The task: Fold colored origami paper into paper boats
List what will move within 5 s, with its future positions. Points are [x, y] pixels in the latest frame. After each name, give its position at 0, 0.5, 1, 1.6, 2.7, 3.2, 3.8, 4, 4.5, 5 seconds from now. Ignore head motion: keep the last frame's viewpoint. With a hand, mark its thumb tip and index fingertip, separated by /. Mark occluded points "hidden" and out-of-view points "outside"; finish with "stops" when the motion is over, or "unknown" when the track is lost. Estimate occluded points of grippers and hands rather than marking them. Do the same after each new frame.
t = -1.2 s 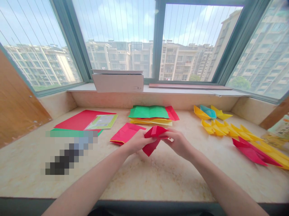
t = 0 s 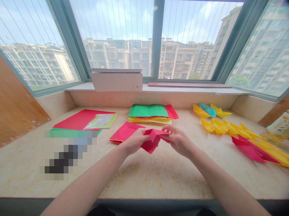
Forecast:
red origami paper sheet: [154, 139] [154, 140] [151, 130] [157, 137] [159, 139] [162, 137] stops
left hand: [158, 137]/[158, 138] [158, 135]/[158, 139] [153, 127]/[154, 130] [160, 132]/[160, 135] [156, 129]/[158, 128] [157, 134]/[158, 123] [161, 135]/[160, 128] [161, 134]/[160, 131] [156, 134]/[156, 121] [154, 136]/[159, 135]
right hand: [167, 137]/[158, 138] [165, 137]/[157, 138] [161, 135]/[161, 121] [161, 132]/[159, 135] [164, 130]/[162, 123] [166, 129]/[164, 124] [164, 130]/[162, 127] stops

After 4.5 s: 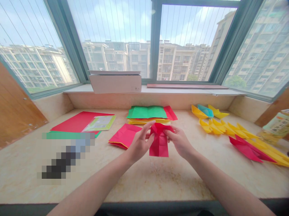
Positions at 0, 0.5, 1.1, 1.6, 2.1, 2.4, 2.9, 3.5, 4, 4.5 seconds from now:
left hand: [154, 136]/[155, 123] [153, 138]/[158, 137] [152, 134]/[153, 126] [157, 134]/[155, 125] [157, 133]/[157, 131] [157, 133]/[156, 131] [159, 135]/[161, 135] [159, 134]/[162, 134] [156, 131]/[160, 132] [157, 132]/[160, 134]
right hand: [164, 131]/[162, 129] [164, 131]/[161, 129] [164, 132]/[162, 128] [163, 133]/[161, 129] [162, 133]/[160, 130] [160, 134]/[160, 129] [160, 133]/[160, 127] [161, 133]/[157, 131] [164, 136]/[157, 126] [165, 137]/[157, 128]

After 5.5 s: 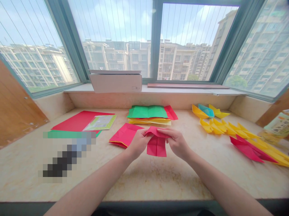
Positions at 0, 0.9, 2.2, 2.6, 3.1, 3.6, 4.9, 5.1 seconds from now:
red origami paper sheet: [157, 141] [156, 142] [164, 142] [162, 141] [163, 140] [161, 139] [166, 139] [166, 139]
left hand: [158, 132]/[160, 134] [151, 127]/[158, 130] [160, 135]/[160, 137] [159, 134]/[159, 135] [159, 134]/[159, 136] [157, 131]/[157, 133] stops
right hand: [168, 140]/[156, 131] [166, 139]/[155, 132] [167, 135]/[168, 135] [168, 135]/[165, 128] [165, 127]/[162, 127] [166, 126]/[164, 129] [169, 124]/[167, 127] [169, 124]/[167, 128]

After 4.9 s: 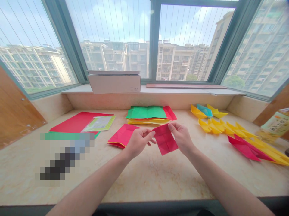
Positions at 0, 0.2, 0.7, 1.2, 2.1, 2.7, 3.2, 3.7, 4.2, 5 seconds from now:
red origami paper sheet: [165, 139] [164, 139] [164, 139] [164, 139] [161, 143] [155, 136] [156, 136] [148, 129] [149, 131] [150, 132]
left hand: [156, 132]/[157, 135] [155, 132]/[157, 139] [155, 132]/[157, 137] [156, 136]/[156, 144] [160, 139]/[161, 141] [156, 132]/[156, 133] [155, 130]/[155, 134] [147, 124]/[147, 129] [149, 127]/[149, 131] [149, 127]/[148, 133]
right hand: [168, 124]/[166, 127] [168, 124]/[166, 128] [168, 124]/[166, 129] [166, 125]/[166, 130] [162, 131]/[159, 133] [159, 134]/[157, 134] [160, 133]/[158, 131] [163, 134]/[157, 128] [161, 135]/[157, 133] [161, 137]/[155, 133]

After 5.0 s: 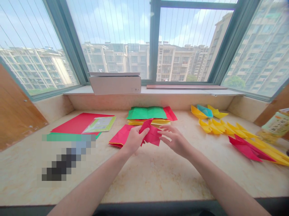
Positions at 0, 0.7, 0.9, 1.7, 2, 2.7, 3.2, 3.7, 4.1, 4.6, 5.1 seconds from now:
red origami paper sheet: [151, 133] [158, 140] [158, 141] [154, 134] [154, 136] [154, 138] [154, 137] [154, 138] [149, 133] [151, 133] [152, 134]
left hand: [150, 128]/[149, 134] [156, 137]/[157, 141] [158, 140]/[160, 142] [158, 133]/[156, 140] [159, 134]/[159, 139] [160, 141]/[161, 139] [158, 141]/[160, 140] [159, 142]/[160, 141] [152, 130]/[151, 136] [152, 130]/[152, 132] [153, 130]/[153, 133]
right hand: [161, 138]/[156, 134] [164, 132]/[161, 133] [164, 132]/[161, 132] [164, 128]/[157, 134] [163, 130]/[159, 138] [160, 134]/[160, 139] [162, 132]/[160, 139] [160, 133]/[157, 138] [157, 141]/[156, 126] [159, 139]/[156, 133] [162, 138]/[158, 134]

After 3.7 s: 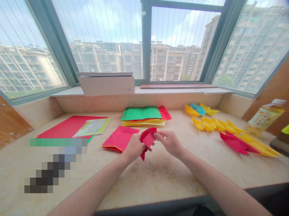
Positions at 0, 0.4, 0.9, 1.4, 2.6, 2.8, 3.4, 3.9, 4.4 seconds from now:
red origami paper sheet: [148, 139] [143, 134] [145, 134] [147, 135] [147, 133] [149, 130] [147, 129] [146, 132] [146, 133]
left hand: [154, 142]/[155, 141] [146, 130]/[146, 137] [146, 130]/[146, 133] [147, 131]/[148, 134] [146, 128]/[148, 129] [149, 131]/[150, 132] [149, 131]/[150, 133] stops
right hand: [155, 133]/[152, 138] [152, 142]/[150, 127] [154, 139]/[150, 133] [157, 138]/[152, 134] [152, 139]/[150, 133] [155, 136]/[153, 131] [154, 136]/[150, 133] [155, 139]/[146, 135] [152, 142]/[144, 138]

